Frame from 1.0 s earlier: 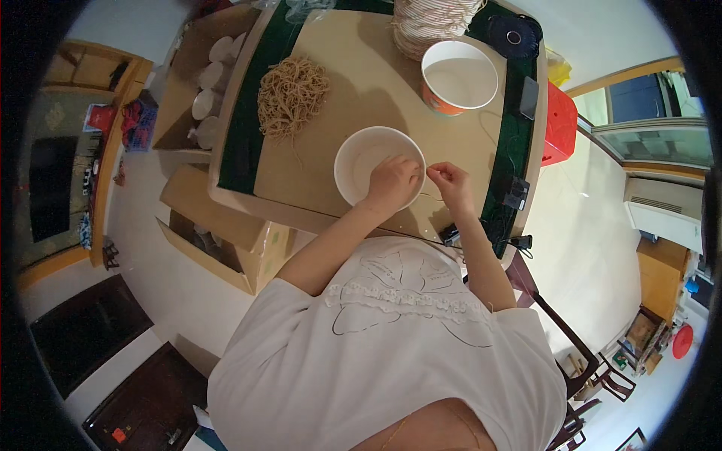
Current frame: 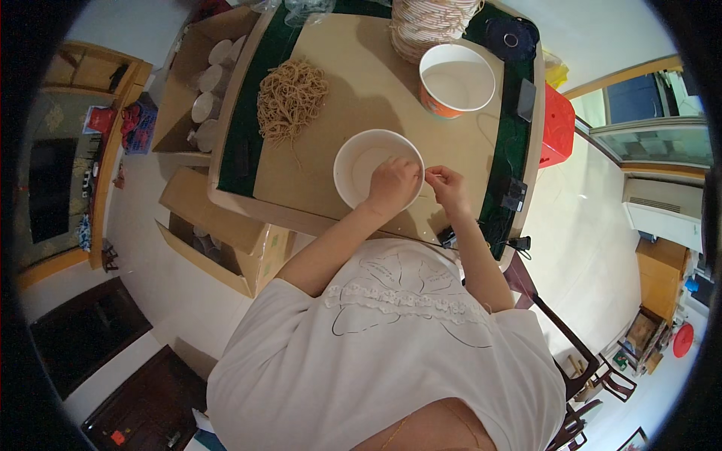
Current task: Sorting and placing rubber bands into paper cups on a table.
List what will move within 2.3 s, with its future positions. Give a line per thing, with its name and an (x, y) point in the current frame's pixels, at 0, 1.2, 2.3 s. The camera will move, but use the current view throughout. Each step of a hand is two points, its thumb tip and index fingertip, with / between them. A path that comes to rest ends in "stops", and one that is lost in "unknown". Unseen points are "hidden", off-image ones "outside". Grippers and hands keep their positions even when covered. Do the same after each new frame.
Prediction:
white paper cup: (377, 171) (383, 172) (385, 151)
short tan band: (430, 175) (409, 174) (416, 176)
left hand: (416, 175)/(414, 173) (417, 181)/(416, 180) (417, 190)/(414, 185)

